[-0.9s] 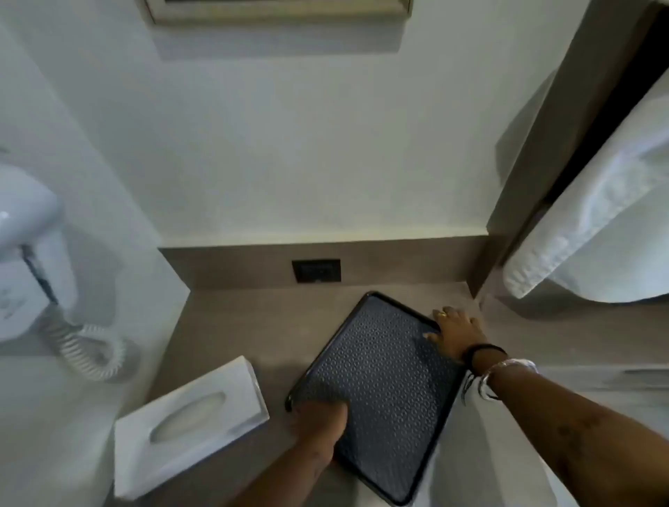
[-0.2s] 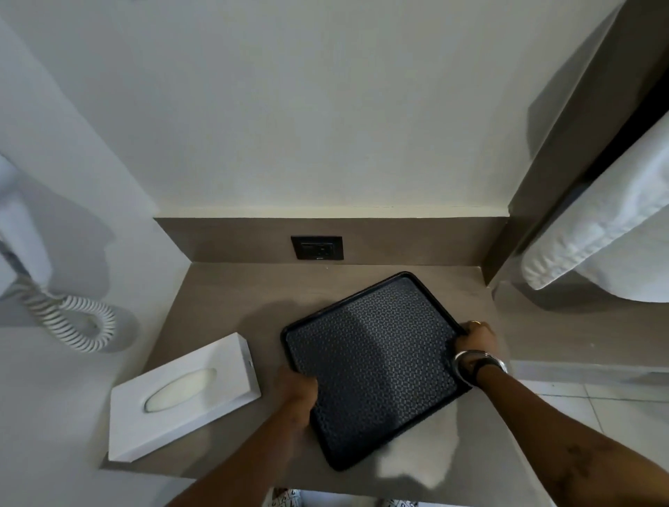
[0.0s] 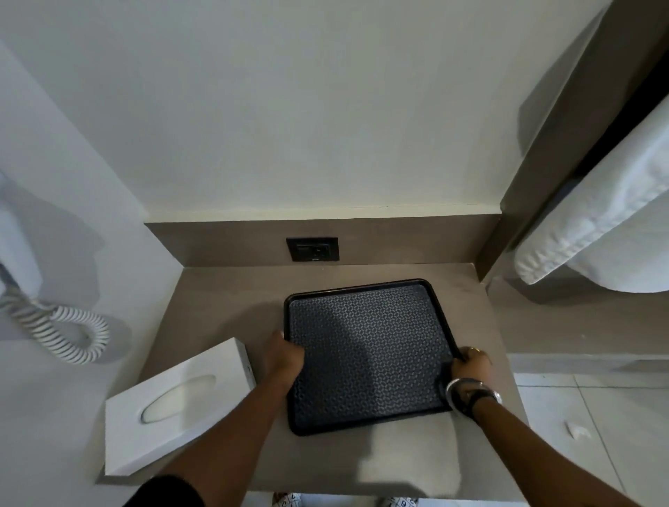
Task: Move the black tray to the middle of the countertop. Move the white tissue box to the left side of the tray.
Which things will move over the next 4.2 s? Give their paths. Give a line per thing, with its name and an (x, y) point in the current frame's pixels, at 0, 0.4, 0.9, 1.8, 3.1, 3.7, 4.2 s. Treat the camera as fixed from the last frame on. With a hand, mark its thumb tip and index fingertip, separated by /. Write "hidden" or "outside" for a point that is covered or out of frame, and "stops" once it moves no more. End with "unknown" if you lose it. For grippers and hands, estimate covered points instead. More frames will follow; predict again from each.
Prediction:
black textured tray: (368, 353) (363, 353) (365, 350) (354, 315) stops
white tissue box: (179, 402) (179, 402) (179, 402) (179, 402) (190, 384) (193, 307) (187, 306)
left hand: (296, 344)/(298, 344) (291, 342)/(288, 341) (345, 418)/(321, 379) (334, 373)/(311, 350) (198, 419)/(184, 343) (219, 308)/(166, 292) (219, 337)/(194, 303)
right hand: (454, 367)/(449, 358) (448, 374)/(450, 369) (382, 418)/(404, 383) (365, 376)/(388, 349) (263, 460)/(276, 405) stops

